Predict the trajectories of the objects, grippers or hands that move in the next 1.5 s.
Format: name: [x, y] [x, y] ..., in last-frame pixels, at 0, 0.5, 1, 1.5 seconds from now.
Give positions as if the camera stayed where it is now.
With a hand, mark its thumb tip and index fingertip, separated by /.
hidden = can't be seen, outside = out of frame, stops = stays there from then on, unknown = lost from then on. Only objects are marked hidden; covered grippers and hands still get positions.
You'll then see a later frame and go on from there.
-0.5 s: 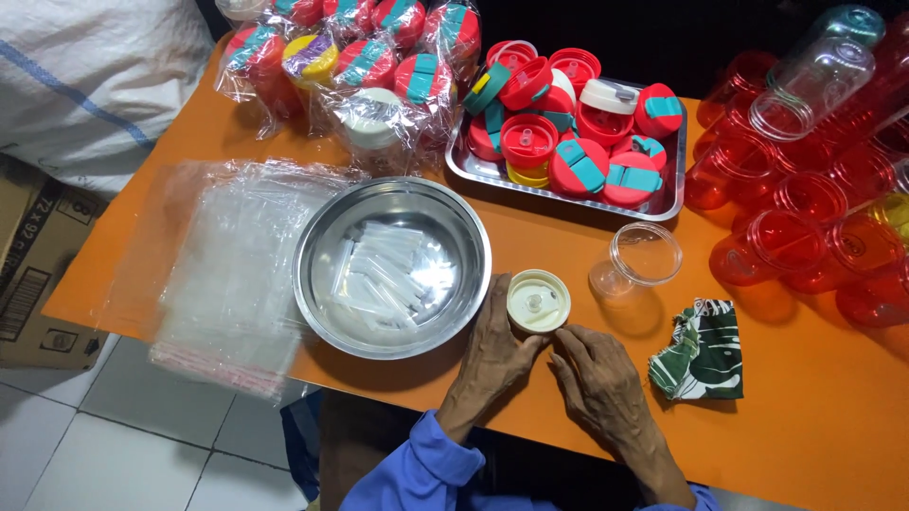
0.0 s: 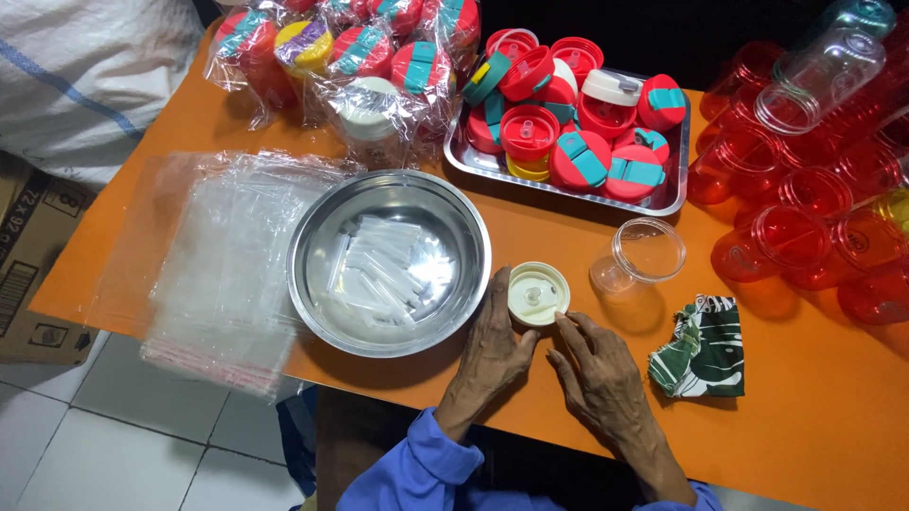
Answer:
left hand: [534, 329]/[506, 269] [529, 330]/[504, 271] [528, 347]/[489, 291] [476, 381]/[470, 377]
right hand: [554, 353]/[560, 316] [551, 352]/[557, 315] [570, 361]/[576, 334] [413, 265]/[407, 255]

